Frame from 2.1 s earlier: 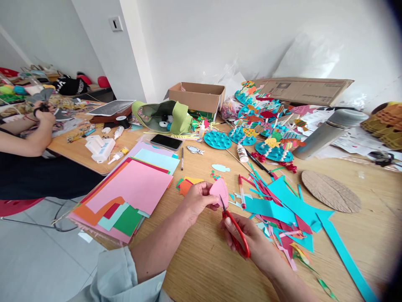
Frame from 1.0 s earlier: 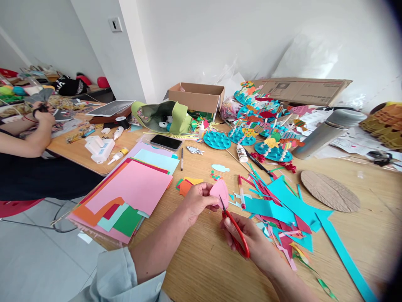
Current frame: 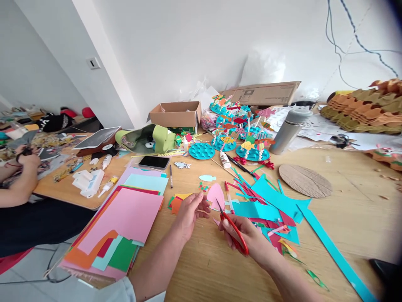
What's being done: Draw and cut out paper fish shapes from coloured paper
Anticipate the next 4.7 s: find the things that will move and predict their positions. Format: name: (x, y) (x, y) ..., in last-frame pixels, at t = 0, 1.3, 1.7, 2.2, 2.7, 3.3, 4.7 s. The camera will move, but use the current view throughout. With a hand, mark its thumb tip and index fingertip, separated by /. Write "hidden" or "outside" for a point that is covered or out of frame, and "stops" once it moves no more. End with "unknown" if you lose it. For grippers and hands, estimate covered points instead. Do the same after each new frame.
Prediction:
red-handled scissors: (232, 226) (228, 230) (231, 230) (230, 232) (229, 233) stops
small pink paper fish cutout: (215, 197) (209, 204) (211, 208) (209, 211) stops
left hand: (203, 193)/(207, 199) (206, 203)/(201, 201) (209, 211)/(210, 207) (215, 213)/(213, 212) (214, 210)/(212, 213) (212, 209)/(213, 210) (212, 210)/(211, 213)
right hand: (218, 222)/(224, 234) (214, 225)/(224, 240) (221, 221)/(220, 236) (219, 222)/(220, 239) stops

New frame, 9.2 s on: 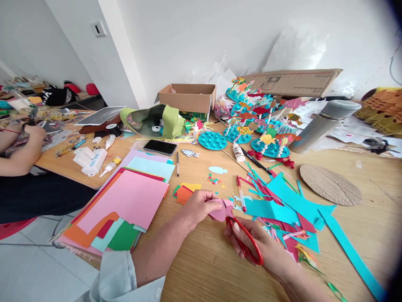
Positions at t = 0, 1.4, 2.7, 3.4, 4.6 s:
right hand: (228, 223)/(235, 241) (228, 224)/(234, 241) (228, 223)/(231, 239) (228, 224)/(233, 239) (227, 221)/(229, 234)

